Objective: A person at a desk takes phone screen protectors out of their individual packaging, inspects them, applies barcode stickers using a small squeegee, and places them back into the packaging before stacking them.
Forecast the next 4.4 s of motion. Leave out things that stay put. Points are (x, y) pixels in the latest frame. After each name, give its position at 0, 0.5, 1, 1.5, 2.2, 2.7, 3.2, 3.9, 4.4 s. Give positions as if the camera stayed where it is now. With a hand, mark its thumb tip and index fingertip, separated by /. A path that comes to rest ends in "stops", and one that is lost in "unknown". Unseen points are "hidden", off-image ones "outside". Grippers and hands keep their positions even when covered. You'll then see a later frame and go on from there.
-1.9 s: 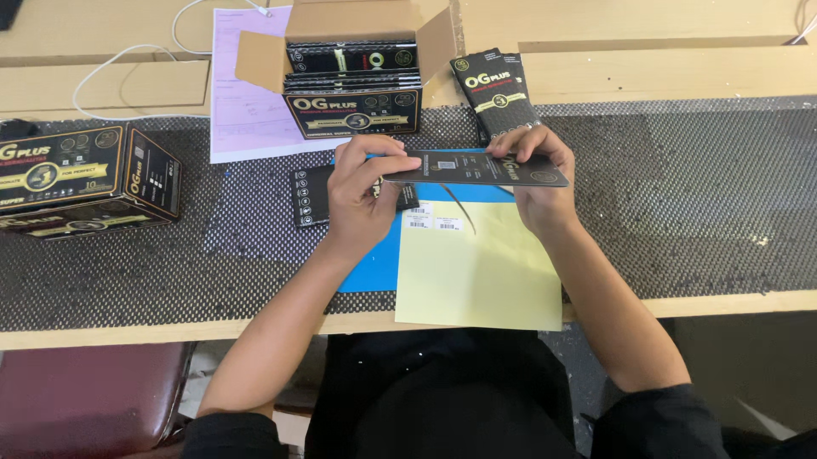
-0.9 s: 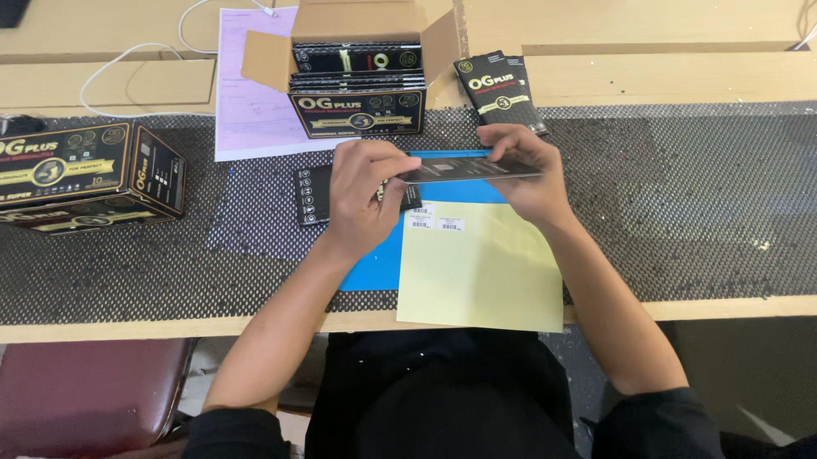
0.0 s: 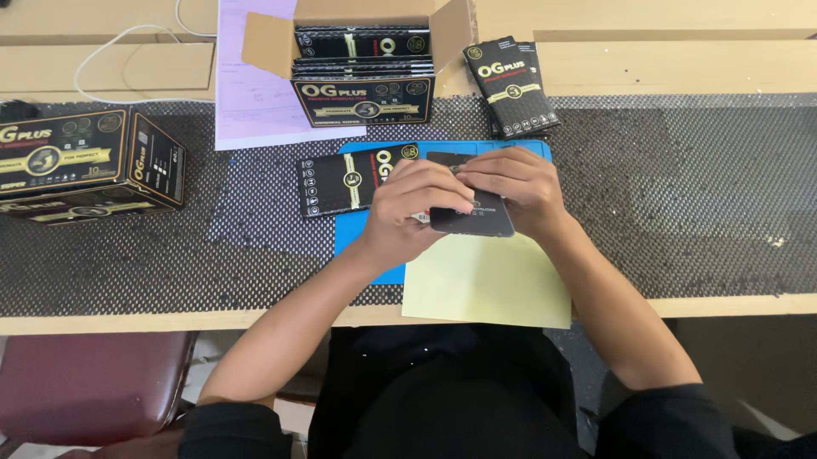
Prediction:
phone screen with printed protective film: (467, 199) (466, 206) (456, 192) (483, 183) (489, 176) (476, 151) (471, 167) (464, 150) (452, 176)
left hand: (476, 211)/(472, 209) (472, 205)/(470, 207) (460, 197)/(466, 201) (474, 214)/(448, 154) (465, 197)/(456, 186) (445, 164)/(424, 164) (398, 152)/(407, 158) (403, 147)/(400, 142) (443, 187)/(461, 193)
right hand: (463, 181)/(458, 184) (455, 202)/(456, 184) (474, 204)/(470, 204) (506, 185)/(515, 186) (516, 161)/(532, 148) (543, 145)/(550, 136) (529, 153)/(544, 154) (507, 144)/(513, 129) (477, 166)/(465, 166)

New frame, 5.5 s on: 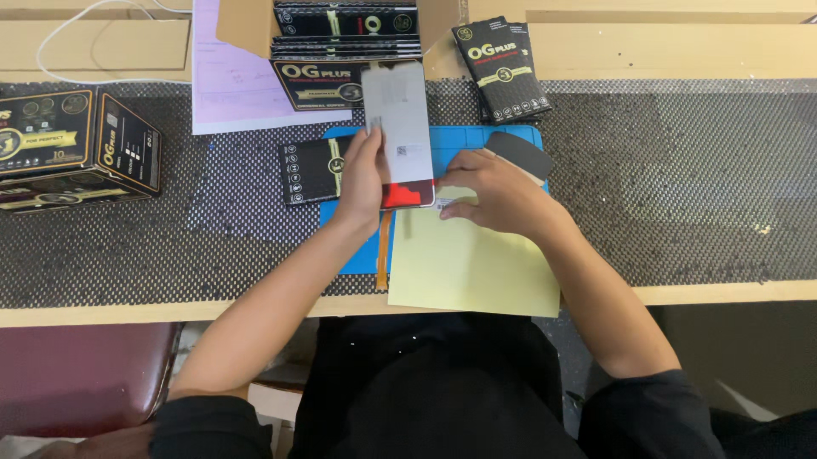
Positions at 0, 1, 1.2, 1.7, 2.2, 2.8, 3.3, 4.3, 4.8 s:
phone screen with printed protective film: (400, 135) (400, 135) (404, 129) (415, 135) (410, 132) (393, 116) (449, 141) (447, 149) (460, 143)
yellow sticker backing sheet: (475, 250) (474, 246) (479, 223) (471, 233) (477, 231) (461, 237) stops
small white barcode sticker: hidden (469, 199) (479, 171) (471, 170) (461, 168) (524, 139) (451, 168) (455, 165) (464, 154)
left hand: (376, 129)/(395, 132) (383, 124)/(401, 122) (402, 125)/(409, 116) (410, 131)/(416, 121) (405, 124)/(413, 126) (400, 120)/(399, 114) (415, 152)/(427, 146) (419, 161)/(436, 147) (403, 138)/(433, 137)
right hand: (439, 216)/(436, 186) (470, 192)/(455, 157) (483, 167)/(474, 128) (459, 178)/(453, 159) (449, 174)/(453, 178) (519, 127)/(521, 118) (452, 170)/(459, 137) (440, 159)/(462, 135) (477, 152)/(470, 134)

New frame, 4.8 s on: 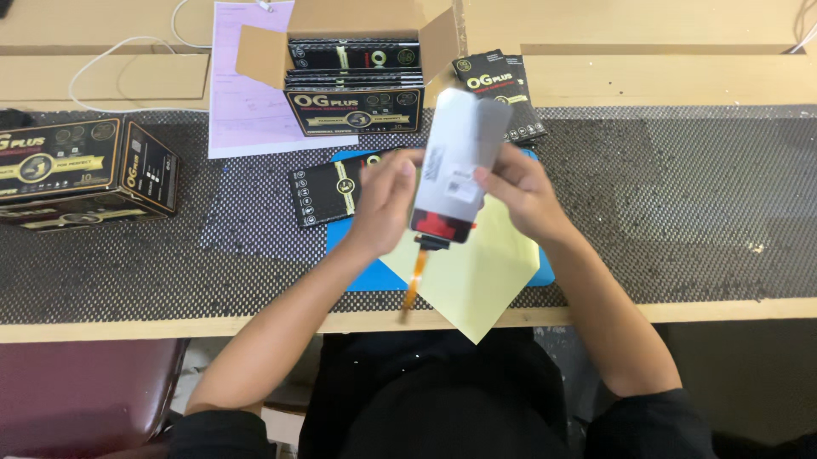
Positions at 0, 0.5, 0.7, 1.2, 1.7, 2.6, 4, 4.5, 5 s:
phone screen with printed protective film: (460, 166) (488, 134) (507, 117) (530, 104) (467, 134) hidden hidden hidden hidden
black OG Plus sleeve package: (340, 189) (358, 178) (363, 157) (404, 168) (394, 164) (361, 41) hidden hidden hidden
small white barcode sticker: (463, 176) (494, 137) (513, 123) (536, 117) hidden hidden hidden hidden hidden
black OG Plus sleeve package: (498, 92) (498, 92) (498, 92) (498, 92) (498, 92) (498, 92) (393, 121) (396, 151) (387, 147)
left hand: (407, 162)/(434, 161) (385, 211)/(363, 147) (385, 187)/(355, 127) (436, 201)/(413, 120) (441, 192)/(406, 116) (358, 50)/(375, 32) (414, 173)/(383, 78) (406, 170)/(451, 135) (424, 193)/(422, 111)
right hand: (476, 174)/(470, 158) (508, 151)/(557, 101) (524, 135)/(593, 93) (549, 121)/(634, 86) (469, 171)/(479, 135) (496, 152)/(496, 125) (429, 197)/(425, 172) (471, 163)/(467, 169) (575, 105)/(555, 115)

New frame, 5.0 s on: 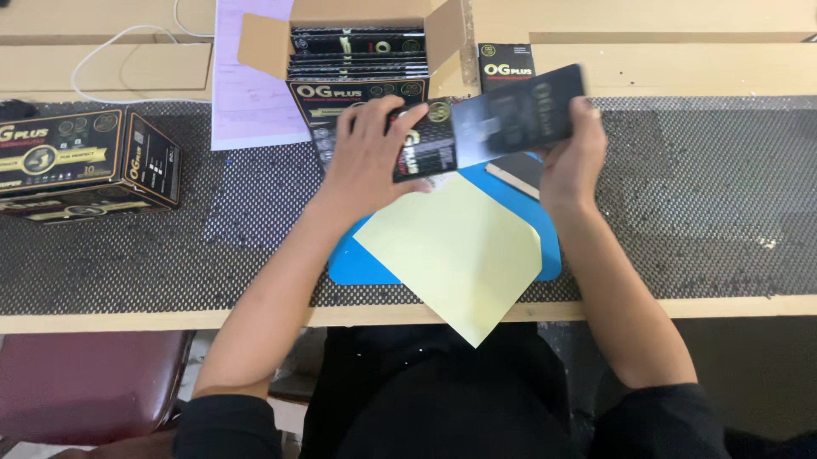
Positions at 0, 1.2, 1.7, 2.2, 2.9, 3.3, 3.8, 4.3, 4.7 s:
black OG Plus sleeve package: (389, 143) (336, 178) stops
phone screen with printed protective film: (518, 116) (465, 118) (413, 63) (434, 70) (445, 72) (446, 72) (440, 71) (437, 70) (425, 66)
left hand: (427, 189)/(426, 105) (466, 191)/(454, 156) (440, 158)/(400, 103) (446, 170)/(407, 101) (446, 171)/(416, 111) (447, 170)/(418, 110) (445, 170)/(417, 112) (442, 168)/(414, 111) (438, 165)/(409, 113)
right hand: (583, 100)/(562, 109) (468, 156)/(474, 167) (589, 146)/(577, 142) (607, 137)/(600, 135) (604, 135)/(595, 136) (600, 135)/(594, 137) stops

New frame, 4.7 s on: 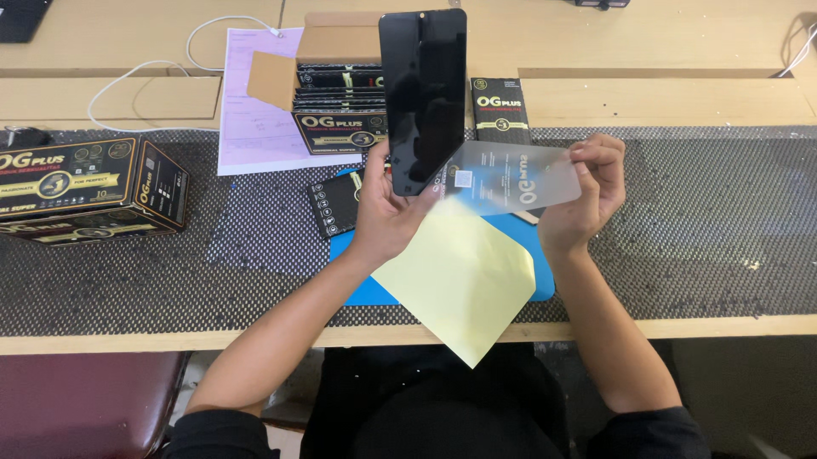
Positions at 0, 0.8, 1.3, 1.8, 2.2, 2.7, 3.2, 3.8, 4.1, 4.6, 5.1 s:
phone screen with printed protective film: (424, 101) (415, 95) (394, 86) (468, 161) (468, 204) (455, 191) (432, 197) (451, 181) (453, 154) (443, 129) (444, 140)
left hand: (436, 191)/(409, 142) (434, 186)/(401, 135) (420, 182)/(380, 131) (422, 180)/(433, 153) (424, 185)/(448, 175) (391, 164)/(420, 164) (371, 152)/(390, 167) (394, 161)/(417, 174) (401, 160)/(415, 153) (413, 200)/(411, 156) (416, 187)/(413, 159)
right hand: (582, 165)/(577, 167) (581, 166)/(571, 167) (402, 297)/(403, 304) (566, 142)/(556, 139) (542, 147)/(534, 145) (544, 152)/(542, 148) (516, 183)/(521, 173) (530, 157)/(529, 148) (535, 156)/(534, 149) (543, 144)/(534, 140) (544, 143)/(538, 143)

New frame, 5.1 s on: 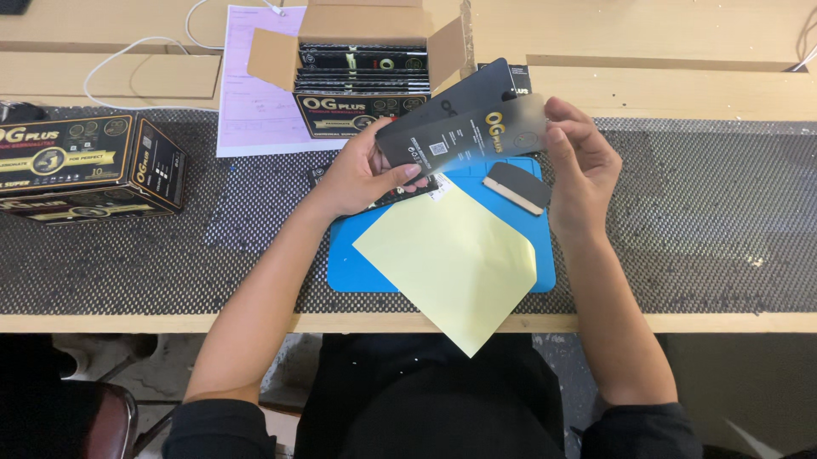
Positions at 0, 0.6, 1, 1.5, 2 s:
black OG Plus sleeve package: (375, 190) (375, 190) (375, 190) (369, 184) (292, 206)
phone screen with printed protective film: (449, 124) (468, 124) (482, 136) (464, 187) (445, 235)
left hand: (419, 172)/(417, 143) (441, 191)/(433, 141) (446, 209)/(444, 159) (413, 202)/(410, 154) (411, 194)/(407, 160)
right hand: (553, 129)/(546, 130) (540, 142)/(526, 113) (527, 138)/(509, 123) (500, 164)/(491, 154) (487, 185)/(487, 185)

